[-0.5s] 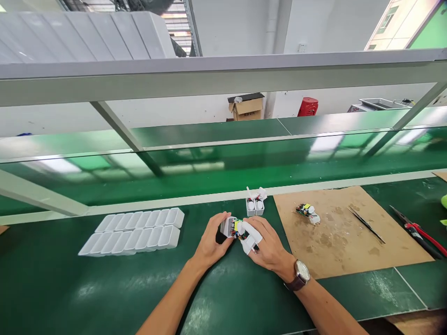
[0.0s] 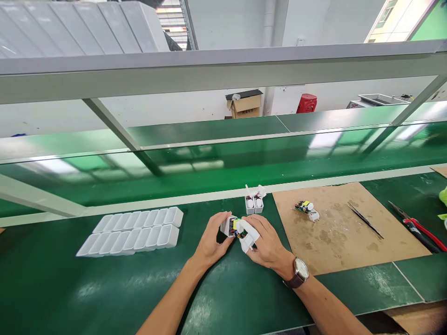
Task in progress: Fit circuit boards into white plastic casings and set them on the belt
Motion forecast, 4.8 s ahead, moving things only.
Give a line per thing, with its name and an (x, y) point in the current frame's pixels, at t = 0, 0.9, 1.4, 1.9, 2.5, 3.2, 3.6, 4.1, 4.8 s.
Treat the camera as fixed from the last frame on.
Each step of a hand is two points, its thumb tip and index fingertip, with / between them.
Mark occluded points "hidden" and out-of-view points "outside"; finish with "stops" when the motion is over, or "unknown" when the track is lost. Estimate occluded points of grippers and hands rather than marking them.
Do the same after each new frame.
white plastic casing: (227, 226) (229, 226) (228, 225) (235, 229) (233, 227) (234, 228) (234, 229) (235, 228) (235, 235)
circuit board with white plug cap: (237, 227) (238, 226) (238, 225) (238, 231) (234, 226) (233, 227) (233, 228) (232, 225) (229, 221)
left hand: (231, 232)/(228, 215) (234, 232)/(229, 214) (234, 232)/(229, 214) (235, 238)/(232, 215) (229, 230)/(225, 209) (232, 234)/(218, 209) (228, 231)/(220, 211) (235, 239)/(221, 211) (238, 242)/(221, 220)
right hand: (251, 239)/(242, 220) (248, 237)/(242, 217) (249, 237)/(243, 217) (242, 238)/(238, 221) (244, 234)/(232, 225) (242, 235)/(231, 229) (240, 234)/(233, 226) (238, 234)/(234, 223) (239, 228)/(230, 231)

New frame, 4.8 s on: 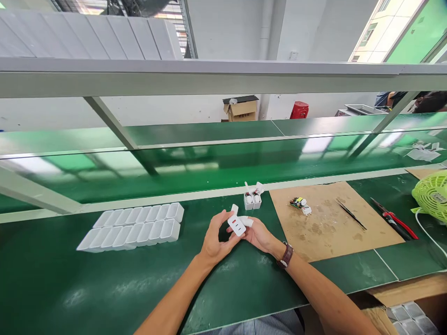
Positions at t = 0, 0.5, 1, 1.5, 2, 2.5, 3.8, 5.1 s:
white plastic casing: (237, 225) (229, 215) (240, 200) stops
circuit board with white plug cap: (231, 214) (228, 211) (240, 196) stops
white plastic casing: (176, 212) (176, 212) (176, 212) (176, 214) (228, 220) (227, 223) (226, 225) (225, 227)
circuit board with white plug cap: (300, 204) (300, 204) (300, 204) (300, 204) (305, 207) (271, 222) (237, 223) (235, 226)
left hand: (239, 233)/(224, 212) (231, 221)/(217, 207) (241, 206)/(233, 191) (182, 208)/(176, 213) (233, 224)/(227, 228) (233, 228)/(229, 215) (231, 230)/(225, 213) (229, 227)/(228, 213)
right hand: (240, 220)/(231, 224) (238, 233)/(233, 222) (242, 236)/(236, 231) (240, 241)/(232, 237) (280, 206)/(279, 195) (275, 228)/(272, 212) (246, 230)/(239, 213) (243, 232)/(235, 216)

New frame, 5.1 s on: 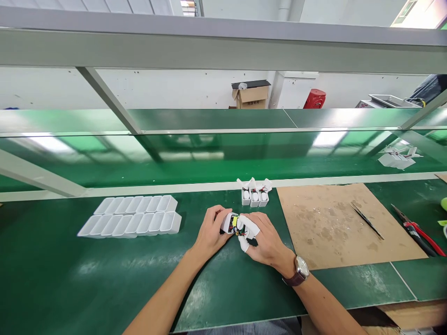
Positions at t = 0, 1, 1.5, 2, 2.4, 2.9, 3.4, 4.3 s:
white plastic casing: (228, 223) (228, 223) (235, 223) (235, 222) (235, 223) (237, 223) (238, 227) (237, 224)
left hand: (232, 225)/(231, 211) (234, 226)/(232, 210) (238, 228)/(236, 211) (236, 225)/(232, 208) (231, 223)/(229, 207) (244, 240)/(225, 204) (240, 231)/(236, 213) (229, 223)/(229, 210)
right hand: (247, 234)/(239, 217) (246, 234)/(239, 216) (252, 226)/(242, 215) (243, 227)/(246, 222) (242, 230)/(235, 221) (248, 231)/(236, 222) (244, 231)/(236, 222) (239, 233)/(235, 222)

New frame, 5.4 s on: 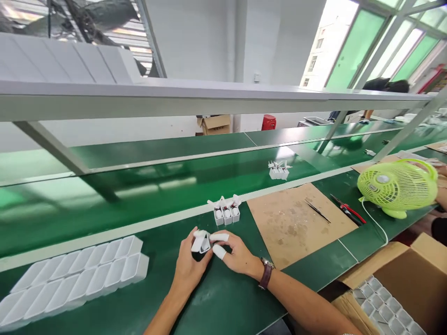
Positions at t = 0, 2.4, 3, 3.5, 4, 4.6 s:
white plastic casing: (219, 218) hidden hidden hidden (190, 201) (152, 186)
circuit board with white plug cap: (218, 213) hidden hidden hidden (191, 197) (151, 181)
white plastic casing: (203, 244) hidden hidden hidden (179, 199) (142, 188)
circuit board with white plug cap: (201, 241) hidden hidden hidden (181, 194) (141, 183)
pair of assembled white chargers: (231, 213) hidden hidden hidden (201, 201) (164, 183)
right hand: (216, 248)/(210, 240) (232, 232)/(225, 226) unknown

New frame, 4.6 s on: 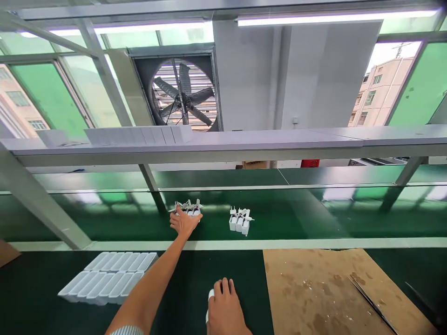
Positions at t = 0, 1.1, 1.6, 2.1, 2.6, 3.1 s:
white plastic casing: (184, 210) (186, 213) (169, 216) stops
circuit board with white plug cap: (184, 207) (187, 209) (167, 211) stops
white plastic casing: (178, 210) (180, 212) (163, 216) stops
circuit board with white plug cap: (178, 207) (181, 208) (161, 211) stops
pair of assembled white chargers: (193, 209) (195, 212) (179, 214) stops
white plastic casing: hidden hidden (101, 327) (101, 327) (155, 277) (201, 269)
left hand: (200, 214)/(177, 207) (202, 216)/(180, 208) (175, 322)/outside unknown
right hand: (205, 319)/(208, 301) (204, 322)/(206, 305) (214, 308)/(214, 298) (214, 307)/(213, 303) (219, 306)/(215, 302) (222, 319)/(214, 317)

